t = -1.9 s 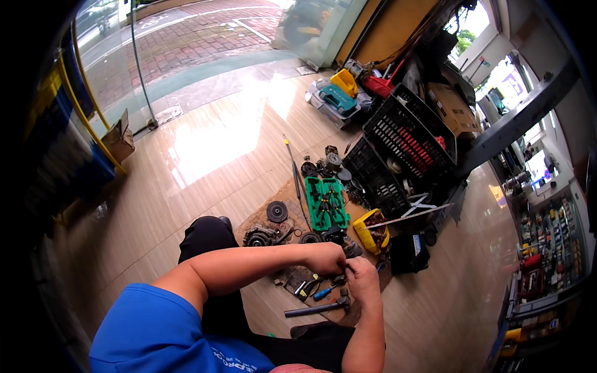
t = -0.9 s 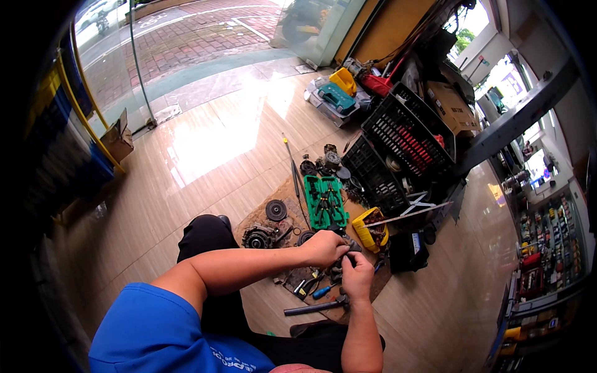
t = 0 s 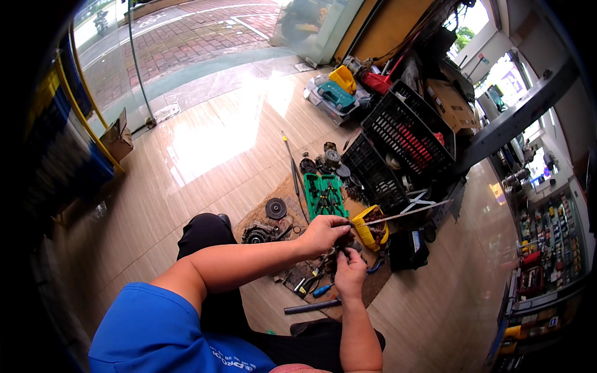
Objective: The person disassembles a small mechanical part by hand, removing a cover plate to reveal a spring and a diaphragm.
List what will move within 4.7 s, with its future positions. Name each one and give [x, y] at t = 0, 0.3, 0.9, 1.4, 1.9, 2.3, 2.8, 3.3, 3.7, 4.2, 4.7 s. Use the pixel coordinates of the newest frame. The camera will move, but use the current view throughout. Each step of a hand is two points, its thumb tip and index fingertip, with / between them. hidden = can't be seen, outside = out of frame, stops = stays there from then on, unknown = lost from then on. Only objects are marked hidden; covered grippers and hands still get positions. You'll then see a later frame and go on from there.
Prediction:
small dark metal mechanical part: [344, 241] [343, 230] [337, 194] [311, 155] [323, 170] [342, 209] [347, 221] [341, 254] [336, 256] stops
left hand: [349, 227]/[352, 228] [347, 221]/[351, 223] [338, 195]/[344, 195] [308, 152]/[316, 150] [319, 170]/[327, 168] [338, 210]/[346, 209] [342, 221]/[350, 220] [338, 256]/[338, 260] [332, 265]/[333, 262] [330, 265]/[331, 261] [330, 260]/[325, 258]
right hand: [338, 253]/[337, 250] [336, 251]/[333, 251] [341, 251]/[338, 248] [353, 252]/[352, 248] [347, 255]/[351, 248] [334, 249]/[340, 237] [334, 250]/[338, 243] [338, 262]/[341, 258] [337, 260]/[339, 259] stops

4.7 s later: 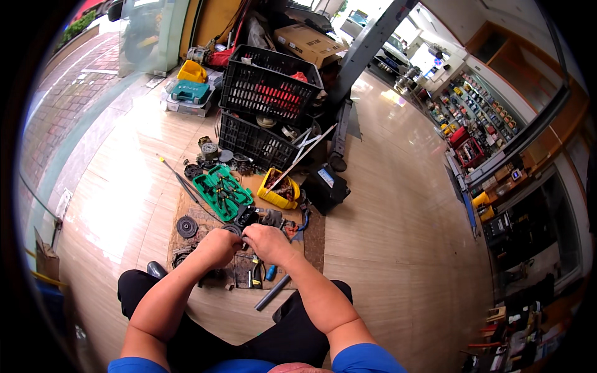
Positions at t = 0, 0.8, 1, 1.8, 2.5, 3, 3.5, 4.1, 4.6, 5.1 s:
small dark metal mechanical part: [242, 237] [228, 206] [199, 188] [200, 188] [229, 209] [241, 222] [241, 227] [236, 222] stops
left hand: [241, 247]/[238, 247] [226, 207]/[233, 204] [196, 192]/[203, 188] [197, 190]/[204, 186] [225, 210]/[233, 206] [238, 223]/[244, 224] [241, 233]/[242, 228] [235, 225]/[234, 220] [234, 222]/[233, 213] [230, 218]/[228, 215]
right hand: [246, 240]/[248, 237] [242, 233]/[243, 225] [239, 230]/[238, 226] [263, 209]/[246, 225] [236, 236]/[233, 220] [236, 234]/[236, 223] [236, 234]/[236, 219] [240, 236]/[238, 226] stops

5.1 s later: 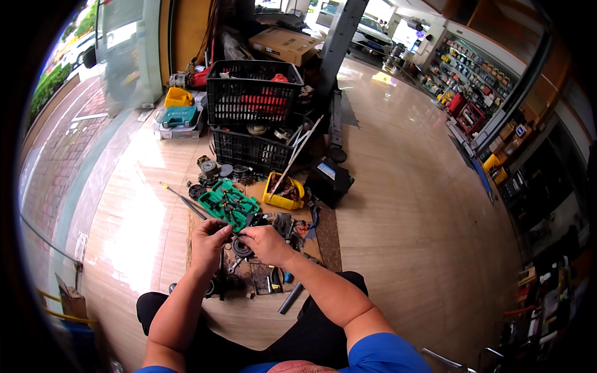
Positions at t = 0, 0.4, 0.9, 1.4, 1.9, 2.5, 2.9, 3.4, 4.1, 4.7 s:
small dark metal mechanical part: [233, 232] [235, 235] [237, 236] [238, 236] [237, 248] [238, 241] stops
left hand: [229, 228]/[227, 225] [229, 238]/[230, 233] [229, 240]/[231, 234] [228, 240]/[230, 236] [230, 252]/[229, 248] [231, 247]/[229, 244] [232, 246]/[230, 244] [235, 251]/[235, 251] [231, 248]/[233, 248] [229, 250]/[227, 250]
right hand: [240, 239]/[240, 236] [246, 243]/[245, 237] [247, 243]/[249, 240] [248, 242]/[254, 240] [249, 249]/[254, 247] [248, 244]/[256, 242] [249, 245]/[256, 242] [245, 248]/[251, 244] [242, 243]/[250, 242] [248, 245]/[253, 240]

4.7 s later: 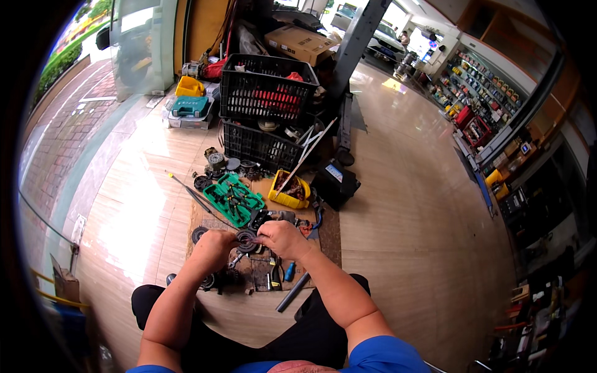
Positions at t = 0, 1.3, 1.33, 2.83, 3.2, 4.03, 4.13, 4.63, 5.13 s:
small dark metal mechanical part: [245, 237] [248, 232] [249, 233] [253, 235] [254, 236] [254, 229] [253, 229] [253, 230] [254, 233]
left hand: [236, 244]/[233, 244] [237, 236]/[237, 233] [238, 237]/[238, 234] [243, 243]/[243, 240] [249, 243]/[250, 240] [246, 233]/[244, 234] [247, 231]/[247, 233] [248, 232]/[249, 236] [249, 238]/[251, 242]

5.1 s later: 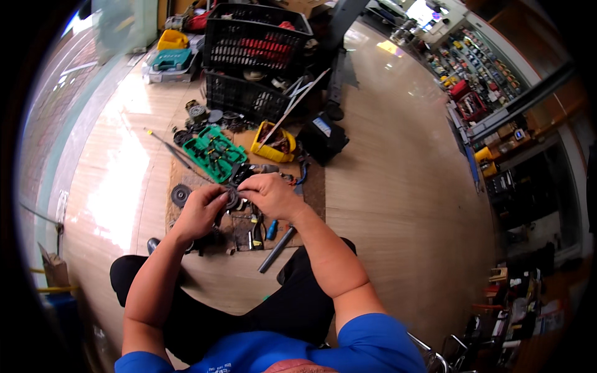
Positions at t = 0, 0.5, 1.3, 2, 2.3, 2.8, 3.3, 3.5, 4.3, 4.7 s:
left hand: [227, 196]/[229, 201] [226, 211]/[223, 211] [220, 194]/[221, 203] [227, 200]/[224, 195] [224, 199]/[220, 197] [231, 201]/[231, 201] stops
right hand: [243, 196]/[241, 191] [238, 204]/[242, 201] [231, 196]/[229, 193] [239, 189]/[237, 185] [236, 190]/[235, 187] [239, 189]/[242, 187] [238, 187]/[238, 184] [238, 187]/[240, 184] [239, 181]/[241, 183] [240, 182]/[236, 183]

